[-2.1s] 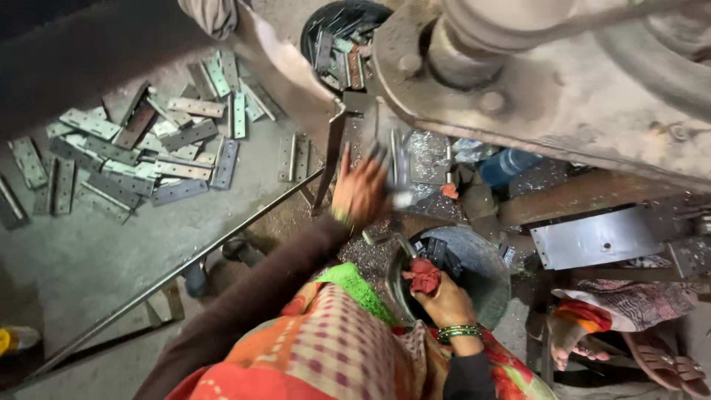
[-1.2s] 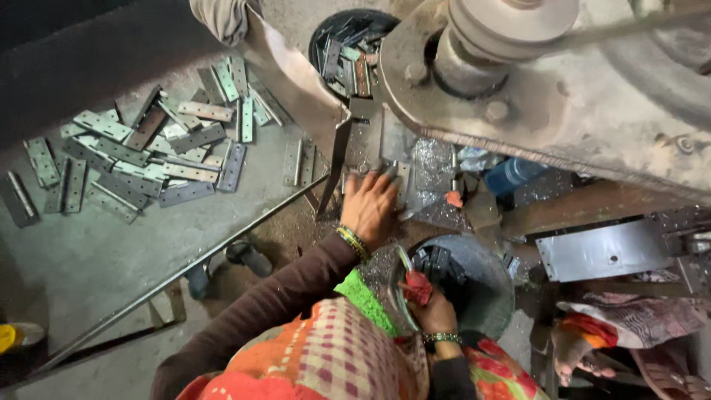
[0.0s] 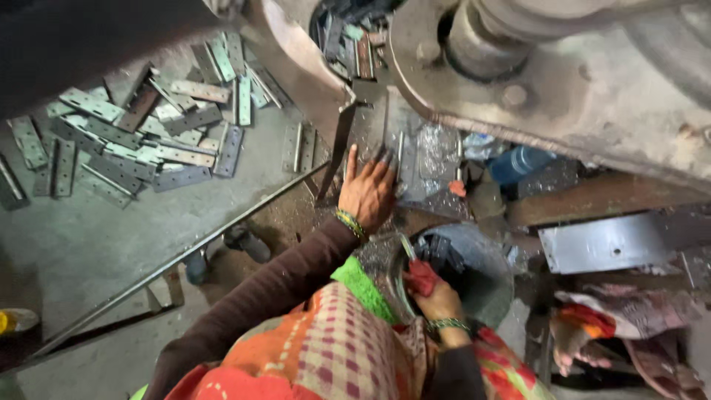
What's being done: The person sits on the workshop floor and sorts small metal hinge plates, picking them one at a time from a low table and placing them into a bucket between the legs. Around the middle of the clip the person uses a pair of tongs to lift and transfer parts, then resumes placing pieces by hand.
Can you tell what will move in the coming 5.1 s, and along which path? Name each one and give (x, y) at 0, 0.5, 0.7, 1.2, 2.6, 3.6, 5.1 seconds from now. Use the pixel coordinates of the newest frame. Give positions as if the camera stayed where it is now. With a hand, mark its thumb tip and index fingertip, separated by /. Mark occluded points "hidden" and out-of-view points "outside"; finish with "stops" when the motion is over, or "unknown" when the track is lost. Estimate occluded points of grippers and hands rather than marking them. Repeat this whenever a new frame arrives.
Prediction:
grey steel hinge: (400, 153) (403, 139) (403, 134) (403, 125) hidden hidden hidden
grey steel hinge: (299, 147) (299, 147) (299, 147) (299, 147) (292, 131) (272, 159) (401, 157)
left hand: (391, 187)/(393, 159) (388, 185)/(394, 158) (386, 178)/(394, 151) (387, 168)/(396, 147) (304, 147)/(289, 109) (274, 160)/(258, 141) (404, 187)/(396, 156)
right hand: (411, 287)/(421, 268) (411, 288)/(420, 271) (429, 291)/(435, 274) (423, 292)/(425, 275) (411, 285)/(423, 269) (409, 288)/(423, 271) (426, 289)/(438, 275)

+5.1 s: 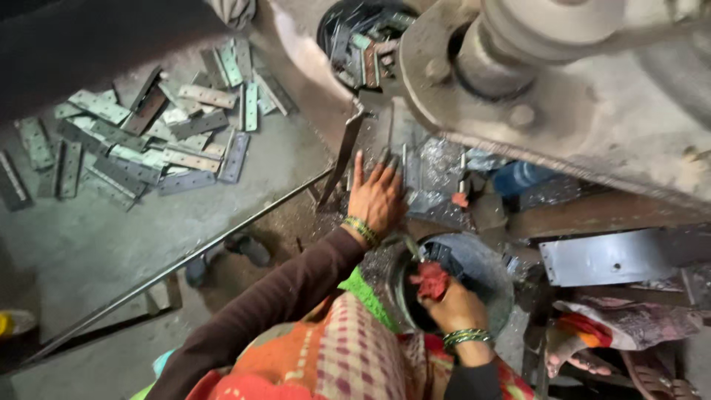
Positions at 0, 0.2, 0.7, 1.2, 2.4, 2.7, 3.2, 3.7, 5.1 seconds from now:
grey steel hinge: (403, 169) (403, 165) (408, 169) (406, 165) (409, 138) (410, 130) (405, 171) stops
left hand: (406, 198)/(398, 167) (403, 197)/(398, 170) (403, 195)/(401, 173) (394, 195)/(395, 175) (394, 173)/(401, 154) (400, 159)/(405, 140) (395, 181)/(400, 161) (388, 204)/(394, 162) (398, 195)/(394, 164)
right hand: (426, 301)/(438, 287) (411, 298)/(423, 281) (413, 301)/(427, 282) (416, 296)/(428, 283) (410, 294)/(424, 282) (428, 297)/(440, 284) (421, 300)/(425, 282) (410, 296)/(425, 277) (417, 302)/(431, 282)

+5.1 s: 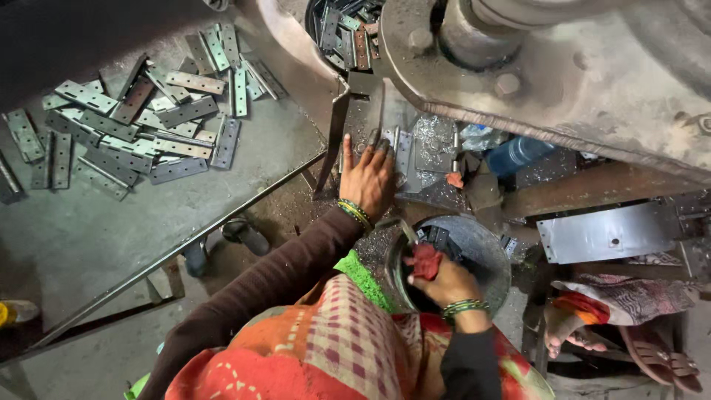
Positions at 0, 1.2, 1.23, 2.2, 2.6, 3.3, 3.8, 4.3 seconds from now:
grey steel hinge: (397, 150) (401, 133) (401, 132) (403, 112) (404, 111) (399, 96) hidden hidden
blue-grey steel hinge: (224, 143) (224, 143) (224, 143) (224, 143) (224, 143) (224, 143) (224, 143) (215, 129)
left hand: (393, 176)/(388, 146) (388, 163)/(391, 148) (389, 164)/(392, 147) (386, 145)/(394, 127) (390, 140)/(395, 121) (387, 154)/(393, 130) (317, 193)/(321, 173) (237, 132)/(230, 126)

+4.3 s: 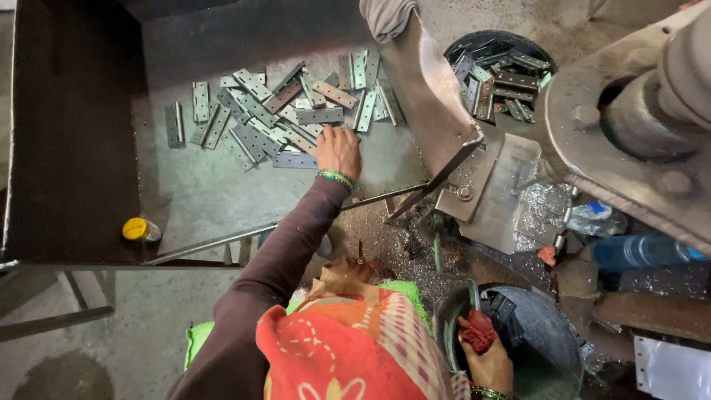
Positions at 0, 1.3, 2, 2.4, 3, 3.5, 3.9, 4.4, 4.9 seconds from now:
metal crank handle with red cloth grip: (477, 326) (474, 324) (472, 322) (472, 324) (475, 325) (481, 328) (482, 330) (486, 330) (492, 330)
blue-grey steel hinge: (337, 140) (358, 158) (355, 152) (405, 206) (494, 222) (505, 200) (502, 204) (508, 193) (513, 181)
left hand: (351, 147)/(347, 140) (354, 170)/(353, 156) (346, 156)/(343, 149) (400, 200)/(397, 186) (478, 246)/(491, 217) (496, 226)/(492, 205) (486, 232)/(494, 209) (491, 218)/(497, 200) (487, 210)/(496, 195)
right hand: (461, 339)/(482, 327) (460, 338)/(480, 327) (459, 338)/(478, 325) (458, 339)/(478, 327) (460, 339)/(480, 323) (468, 341)/(485, 325) (468, 341)/(487, 327) (477, 354)/(494, 341) (480, 354)/(494, 341)

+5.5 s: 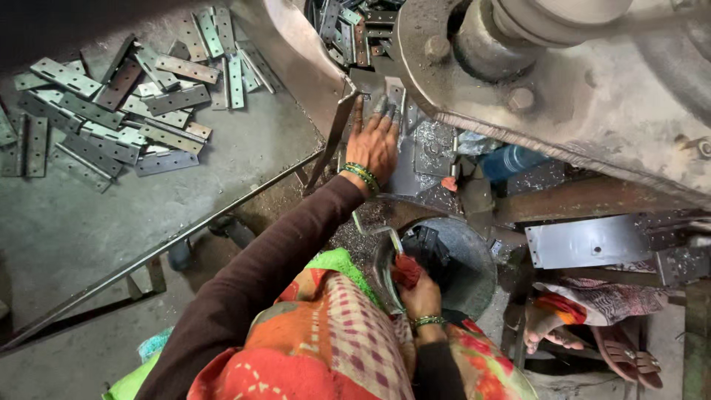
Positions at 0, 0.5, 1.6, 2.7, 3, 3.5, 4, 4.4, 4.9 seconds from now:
blue-grey steel hinge: (400, 102) (393, 187) (396, 150) (395, 149) (394, 144) (397, 132) (399, 119) (400, 100) (399, 100)
left hand: (390, 140)/(394, 124) (392, 198)/(392, 158) (391, 173)/(387, 143) (387, 178)/(386, 151) (385, 173)/(388, 147) (380, 171)/(387, 147) (379, 163)/(391, 138) (385, 147)/(392, 123) (385, 148)/(391, 130)

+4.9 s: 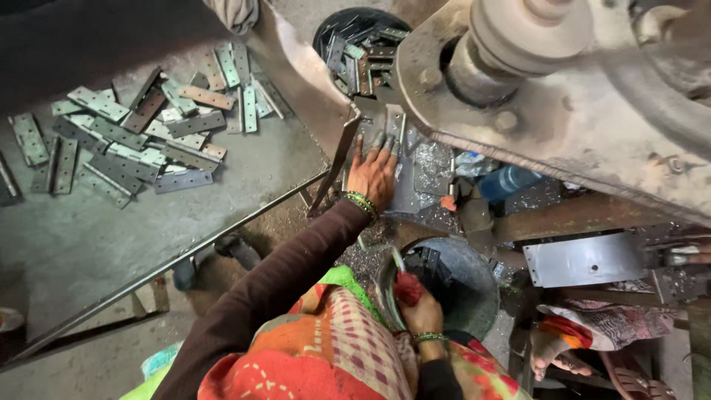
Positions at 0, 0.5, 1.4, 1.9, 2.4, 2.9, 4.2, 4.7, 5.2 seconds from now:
tan-tinted steel hinge: (192, 156) (192, 156) (191, 149) (291, 191) (387, 173) (390, 177) (408, 197) (407, 198) (397, 174)
left hand: (388, 171)/(393, 154) (394, 169)/(397, 139) (198, 164)/(198, 150) (284, 195)/(297, 186) (384, 208)/(399, 196) (380, 202)/(391, 203) (375, 210)/(381, 205) (392, 213)/(396, 202) (397, 204)/(394, 167)
right hand: (400, 294)/(410, 282) (407, 299)/(418, 280) (396, 284)/(407, 265) (397, 302)/(408, 282) (399, 301)/(413, 286) stops

